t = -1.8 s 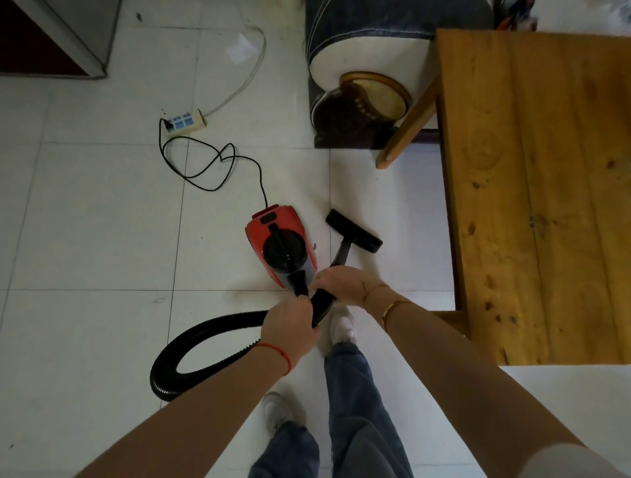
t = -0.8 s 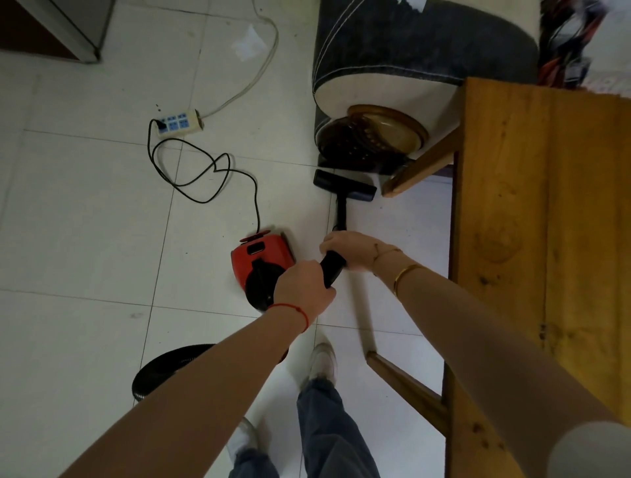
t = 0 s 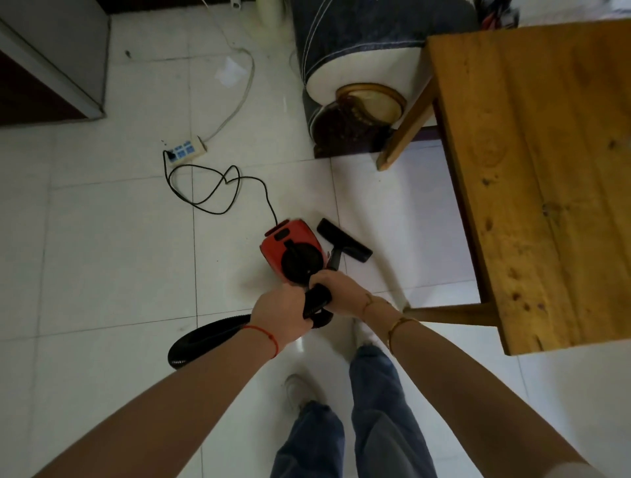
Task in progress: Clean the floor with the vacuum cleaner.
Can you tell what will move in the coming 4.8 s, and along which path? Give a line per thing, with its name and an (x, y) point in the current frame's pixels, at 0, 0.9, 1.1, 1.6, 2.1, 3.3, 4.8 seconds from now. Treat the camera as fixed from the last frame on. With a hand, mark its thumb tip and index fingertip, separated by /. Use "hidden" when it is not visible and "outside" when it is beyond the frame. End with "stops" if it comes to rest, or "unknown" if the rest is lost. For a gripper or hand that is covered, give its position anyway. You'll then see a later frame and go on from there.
black vacuum hose with wand and floor nozzle: (318, 295) (386, 198) (395, 199) (337, 241) (306, 275) (354, 282) (480, 445)
left hand: (307, 312)/(301, 303) (379, 199)/(373, 190) (388, 199)/(382, 190) (325, 243)/(321, 236) (288, 272)/(288, 265) (344, 288)/(341, 277) (477, 455)/(476, 439)
right hand: (319, 295)/(315, 294) (388, 205)/(383, 203) (393, 206)/(390, 203) (339, 249)/(335, 244) (310, 279)/(307, 276) (353, 285)/(351, 283) (473, 441)/(471, 431)

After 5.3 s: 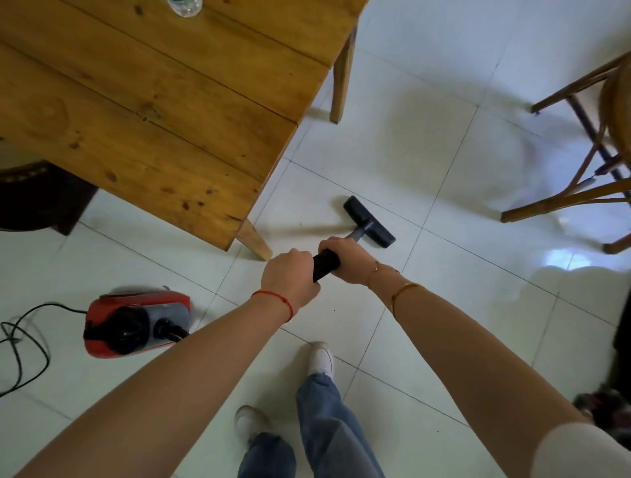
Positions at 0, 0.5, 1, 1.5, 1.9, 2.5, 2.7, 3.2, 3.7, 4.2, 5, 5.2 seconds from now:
black vacuum hose with wand and floor nozzle: (325, 262) (252, 328) (243, 348) (315, 231) (350, 159) (314, 207) (294, 242) (233, 338) (238, 344) (328, 237) (336, 196) (314, 234)
left hand: (311, 273)/(307, 264) (231, 350)/(228, 339) (220, 372)/(215, 371) (308, 245)/(299, 240) (348, 166)/(335, 158) (307, 214)/(296, 207) (282, 251)/(274, 247) (212, 359)/(207, 352) (217, 367)/(214, 357) (322, 247)/(312, 239) (331, 200)/(319, 191) (306, 243)/(298, 234)
right hand: (333, 263)/(324, 261) (264, 323)/(256, 322) (258, 339)/(249, 341) (325, 230)/(315, 231) (354, 162)/(347, 160) (322, 209)/(313, 207) (302, 243)/(294, 241) (247, 331)/(238, 332) (251, 336)/(241, 337) (334, 238)/(325, 236) (340, 201)/(331, 197) (318, 238)/(311, 234)

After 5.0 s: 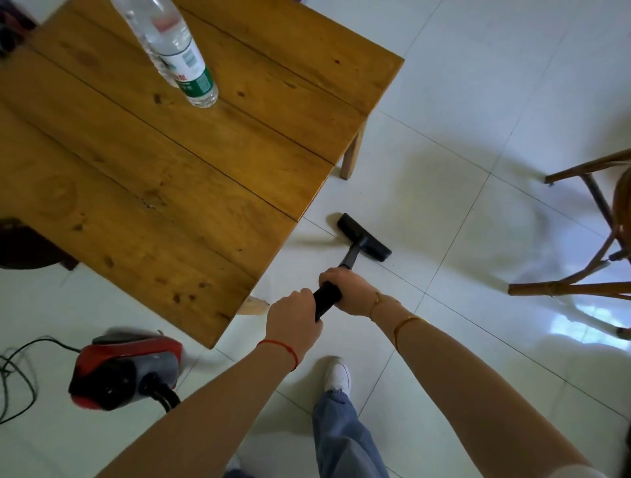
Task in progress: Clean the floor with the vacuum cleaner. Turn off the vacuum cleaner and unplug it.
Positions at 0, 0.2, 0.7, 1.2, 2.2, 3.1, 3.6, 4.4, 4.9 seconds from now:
black vacuum hose with wand and floor nozzle: (327, 297) (301, 338) (184, 461) outside (32, 469) (61, 434) (71, 429) (57, 390) (59, 384)
left hand: (321, 308)/(310, 295) (289, 357)/(283, 343) outside/(151, 469) outside outside (20, 464)/(16, 439) (21, 464)/(19, 445) (71, 418)/(46, 392) (55, 403)/(53, 383)
right hand: (333, 295)/(324, 291) (306, 335)/(299, 332) (198, 450)/(191, 447) outside (57, 475)/(53, 457) (1, 471)/(53, 410) (41, 446)/(78, 404) (47, 399)/(53, 376) (57, 391)/(55, 375)

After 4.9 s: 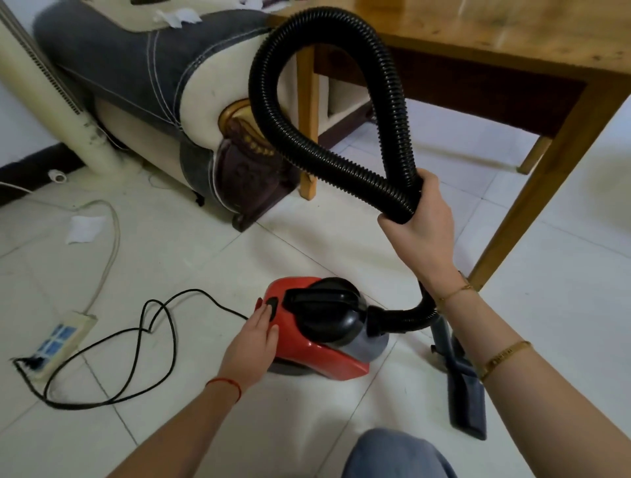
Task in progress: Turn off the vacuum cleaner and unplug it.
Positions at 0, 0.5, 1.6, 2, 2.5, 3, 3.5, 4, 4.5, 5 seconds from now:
red canister vacuum cleaner: (320, 325) (320, 325) (322, 329) (312, 318) (247, 263) (246, 254) (251, 254) (252, 251) (253, 244) (253, 244)
black vacuum hose with wand and floor nozzle: (404, 192) (405, 192) (402, 202) (370, 178) (262, 66) (239, 68) (246, 86) (252, 72) (269, 97) (269, 97)
left hand: (275, 321)/(270, 298) (274, 321)/(273, 303) (326, 301)/(324, 288) (312, 286)/(309, 274) (228, 214)/(224, 205) (221, 202)/(219, 194) (229, 201)/(223, 194) (214, 200)/(207, 185) (140, 225)/(127, 211) (6, 338)/(6, 313)
right hand: (388, 213)/(408, 172) (388, 214)/(407, 177) (393, 220)/(403, 184) (363, 192)/(368, 158) (257, 86)/(261, 50) (237, 87)/(242, 61) (227, 110)/(247, 73) (209, 127)/(241, 62) (128, 155)/(118, 130) (59, 259)/(53, 243)

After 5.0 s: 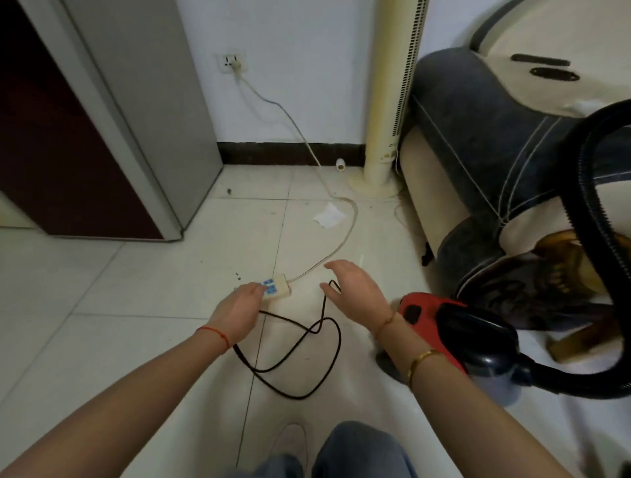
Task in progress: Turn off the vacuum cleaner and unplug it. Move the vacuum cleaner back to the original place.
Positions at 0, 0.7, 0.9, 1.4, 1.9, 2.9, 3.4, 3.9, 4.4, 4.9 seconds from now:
red canister vacuum cleaner: (461, 347) (461, 347) (461, 347) (461, 347) (461, 347) (461, 347) (461, 347) (461, 347) (428, 352) (422, 354)
black vacuum hose with wand and floor nozzle: (596, 232) (596, 232) (596, 232) (596, 232) (596, 232) (596, 232) (596, 232) (596, 232) (596, 232) outside
black power cord with plug: (294, 347) (294, 347) (264, 356) (263, 363) (272, 355) (315, 340) (356, 276) (412, 283) (404, 298) (407, 295)
left hand: (253, 303)/(265, 282) (237, 301)/(236, 285) (237, 302)/(238, 287) (231, 300)/(236, 288) (227, 310)/(227, 301) (297, 306)/(297, 313) (377, 268)/(376, 259) (455, 303)/(464, 292) (481, 336)/(507, 312) (491, 334)/(502, 314)
right hand: (323, 281)/(326, 261) (242, 275)/(254, 282) (237, 280)/(248, 287) (236, 284)/(242, 287) (266, 284)/(272, 292) (330, 285)/(331, 299) (418, 269)/(415, 277) (518, 275)/(516, 279) (583, 304)/outside (622, 326)/outside

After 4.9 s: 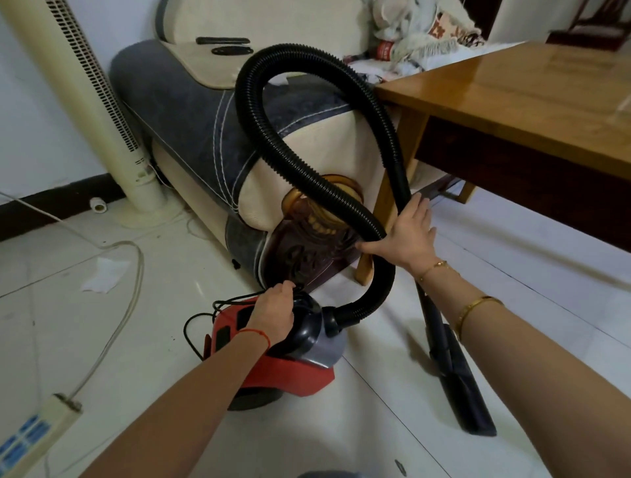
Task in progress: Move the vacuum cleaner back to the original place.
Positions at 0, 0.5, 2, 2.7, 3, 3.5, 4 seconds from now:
red canister vacuum cleaner: (276, 347) (276, 348) (198, 387) (81, 355) (3, 388) hidden hidden
black vacuum hose with wand and floor nozzle: (401, 197) (386, 209) outside hidden hidden hidden hidden
black power cord with plug: (215, 313) (219, 313) outside hidden hidden hidden hidden
left hand: (290, 307)/(292, 283) (293, 306)/(287, 291) (80, 109)/(107, 93) unknown
right hand: (356, 246)/(418, 192) (369, 229)/(392, 210) outside unknown

